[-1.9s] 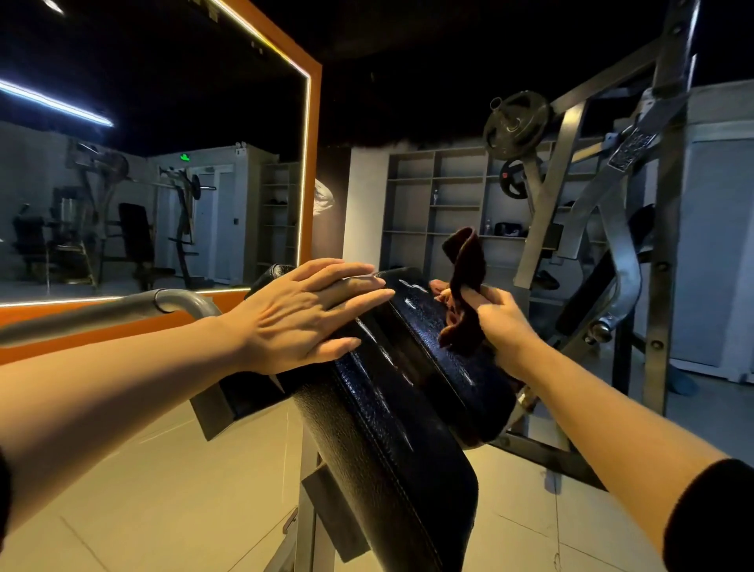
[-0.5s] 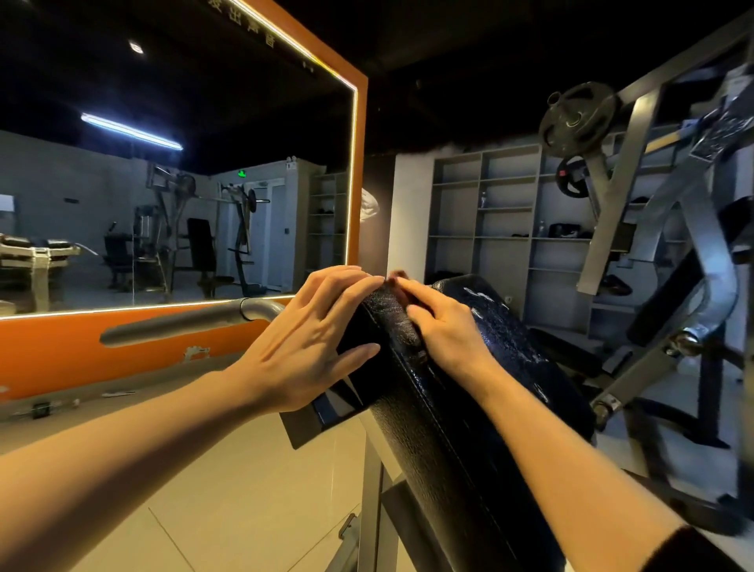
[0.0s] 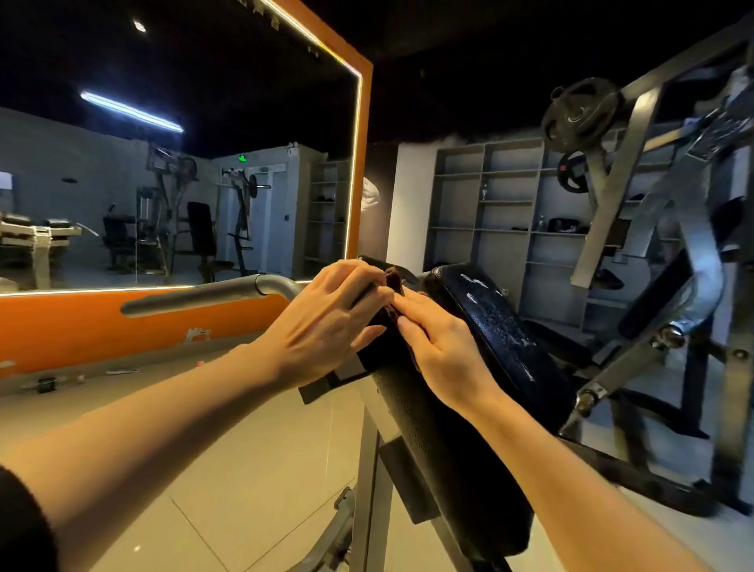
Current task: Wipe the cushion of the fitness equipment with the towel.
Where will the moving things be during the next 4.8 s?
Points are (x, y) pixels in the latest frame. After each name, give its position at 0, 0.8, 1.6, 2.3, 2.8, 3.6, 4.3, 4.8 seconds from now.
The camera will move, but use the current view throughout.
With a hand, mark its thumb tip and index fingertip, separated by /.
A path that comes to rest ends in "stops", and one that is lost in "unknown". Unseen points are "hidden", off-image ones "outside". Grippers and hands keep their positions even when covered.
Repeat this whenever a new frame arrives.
dark reddish-brown towel: (394, 283) (482, 384) (504, 399) (398, 279) (405, 268) (358, 248) (382, 256) (399, 268)
left hand: (386, 327)/(387, 293) (463, 499)/(457, 425) (458, 513)/(460, 433) (385, 345)/(389, 296) (376, 320)/(364, 286) (375, 327)/(370, 290) (373, 326)/(369, 294) (369, 325)/(365, 297)
right hand: (402, 312)/(387, 286) (492, 415)/(478, 392) (500, 425)/(488, 397) (399, 306)/(385, 284) (406, 278)/(393, 265) (368, 263)/(352, 250) (384, 273)/(372, 260) (400, 280)/(384, 274)

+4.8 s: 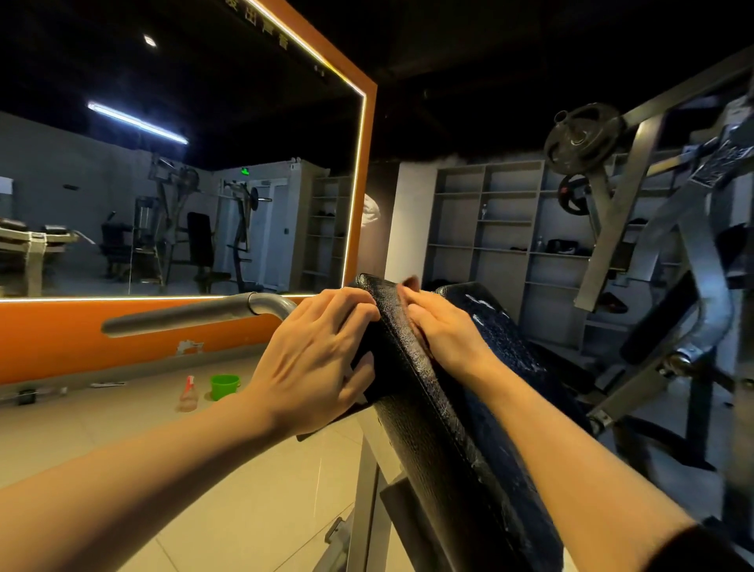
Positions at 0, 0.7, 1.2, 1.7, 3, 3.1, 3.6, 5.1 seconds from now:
dark reddish-brown towel: (409, 288) (442, 324) (437, 381) (485, 389) (530, 455) (482, 436) (466, 361) (388, 275)
left hand: (377, 352)/(372, 320) (379, 365)/(375, 324) (411, 467)/(427, 391) (435, 546)/(442, 432) outside/(484, 496) (469, 570)/(471, 479) (411, 404)/(407, 339) (386, 347)/(386, 327)
right hand: (410, 301)/(392, 293) (434, 329)/(420, 323) (442, 397)/(427, 356) (479, 411)/(466, 388) (523, 475)/(509, 449) (487, 468)/(470, 420) (464, 373)/(452, 349) (399, 305)/(382, 280)

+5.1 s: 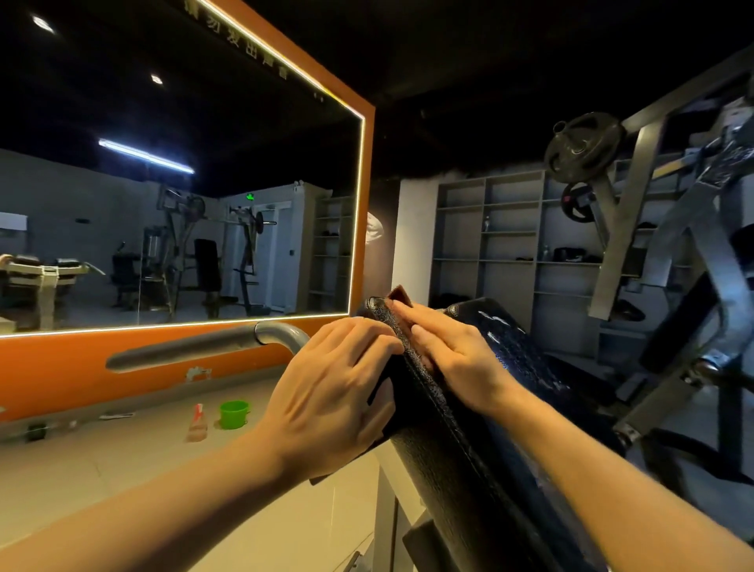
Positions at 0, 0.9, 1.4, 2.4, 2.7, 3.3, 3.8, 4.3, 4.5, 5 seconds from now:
dark reddish-brown towel: (398, 297) (428, 345) (535, 444) (561, 492) (544, 481) (467, 367) (377, 302) (422, 300) (365, 288) (433, 311)
left hand: (401, 377)/(399, 354) (396, 379)/(401, 361) outside/(507, 534) outside outside/(515, 554) (415, 416)/(420, 366) (408, 413)/(418, 361) (402, 414)/(421, 371) (406, 404)/(416, 372) (394, 413)/(415, 380)
right hand: (411, 328)/(393, 303) (434, 368)/(419, 333) (534, 476)/(520, 432) (571, 534)/(545, 482) (550, 504)/(541, 437) (471, 396)/(455, 362) (397, 341)/(377, 307) (425, 319)/(411, 298) (387, 321)/(366, 294) (438, 330)/(425, 308)

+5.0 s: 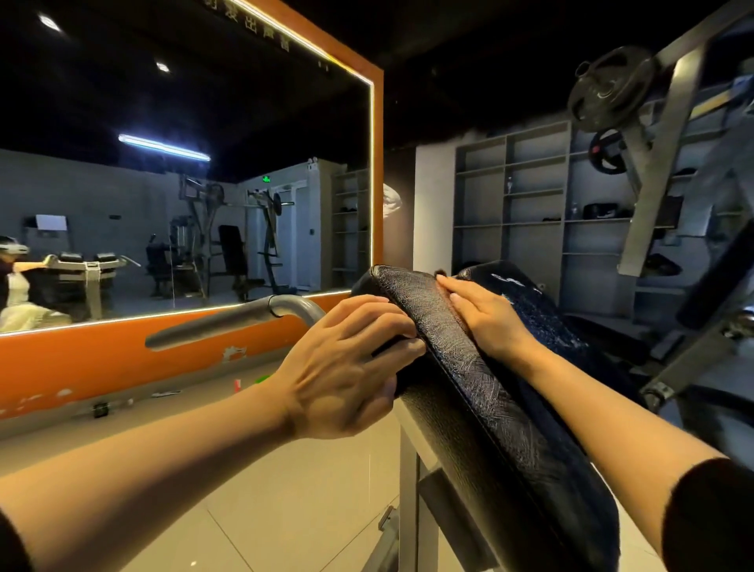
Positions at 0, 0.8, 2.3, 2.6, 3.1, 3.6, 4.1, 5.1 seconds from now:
dark reddish-brown towel: (441, 276) (452, 326) (562, 518) (496, 439) (471, 318) (401, 317) (410, 270) (424, 323)
left hand: (399, 372)/(419, 341) (456, 451)/(464, 394) outside/(537, 509) (481, 505)/(477, 435) (411, 348)/(406, 309) (398, 319)/(406, 297) (404, 326)/(412, 314) (408, 342)/(418, 327)
right hand: (445, 294)/(432, 274) (463, 363)/(448, 327) (560, 503)/(532, 446) (506, 425)/(488, 382) (474, 332)/(461, 306) (395, 291)/(376, 267) (418, 278)/(401, 259) (431, 317)/(414, 290)

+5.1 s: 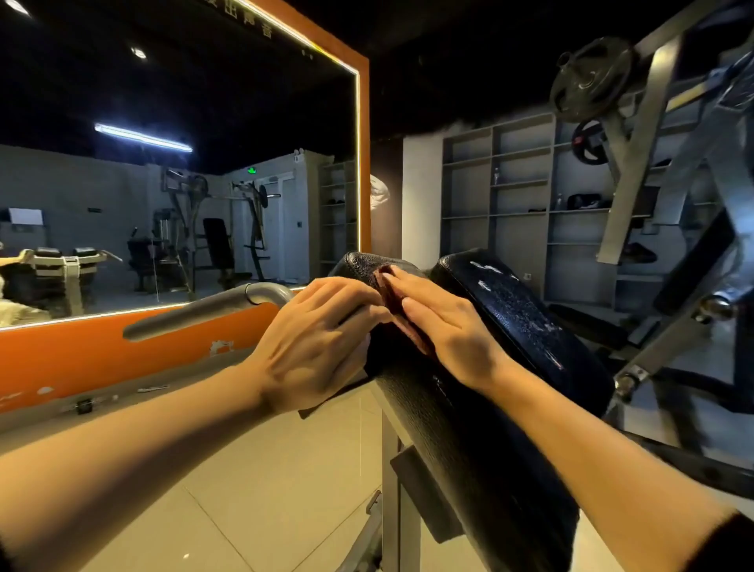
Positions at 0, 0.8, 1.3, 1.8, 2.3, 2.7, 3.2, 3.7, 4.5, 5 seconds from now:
dark reddish-brown towel: (397, 309) (507, 390) (518, 454) (605, 443) (592, 430) (673, 464) outside (544, 464) (486, 387) (609, 451)
left hand: (377, 326)/(388, 312) (470, 486)/(489, 447) (512, 558)/(525, 507) (555, 510)/(539, 455) (602, 452)/(571, 389) (582, 349)/(602, 339) (625, 365)/(636, 345) (450, 344)/(462, 316) (398, 365)/(400, 318) (531, 366)/(541, 316)
right hand: (403, 303)/(387, 277) (509, 405)/(501, 367) (534, 494)/(523, 434) (609, 420)/(600, 382) (596, 389)/(543, 340) (697, 441)/(678, 411) outside (479, 389)/(445, 369) (450, 348)/(429, 326) (596, 370)/(552, 340)

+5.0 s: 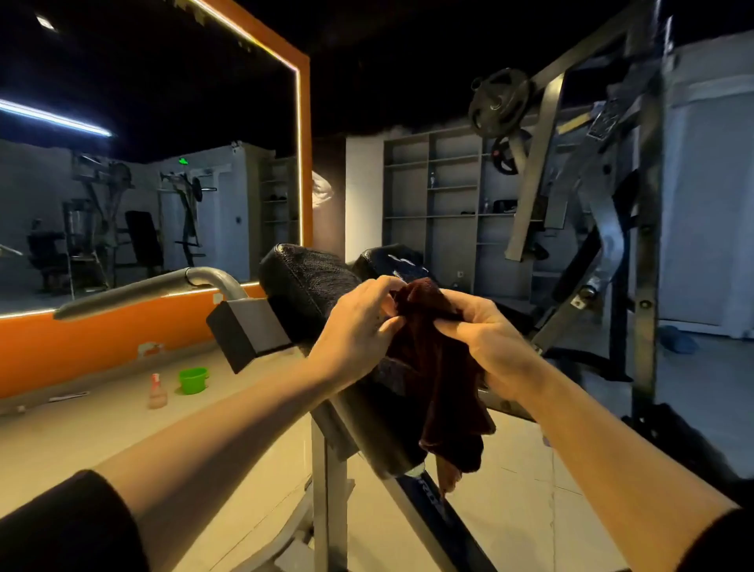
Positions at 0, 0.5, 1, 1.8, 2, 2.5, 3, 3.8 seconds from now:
dark reddish-brown towel: (442, 372) (436, 383) (429, 383) (385, 405) (392, 407) (343, 350) (329, 294) (323, 331)
left hand: (401, 323)/(407, 288) (395, 312)/(407, 315) (430, 267)/(454, 262) (337, 317)/(333, 306) (327, 309)/(325, 301) (303, 300)/(304, 264) (303, 305)/(296, 266) (303, 298)/(292, 256)
right hand: (437, 321)/(408, 302) (463, 319)/(461, 316) (430, 329)/(423, 298) (373, 353)/(383, 328) (375, 357)/(359, 331) (304, 296)/(314, 256) (291, 242)/(292, 228) (282, 269)/(285, 236)

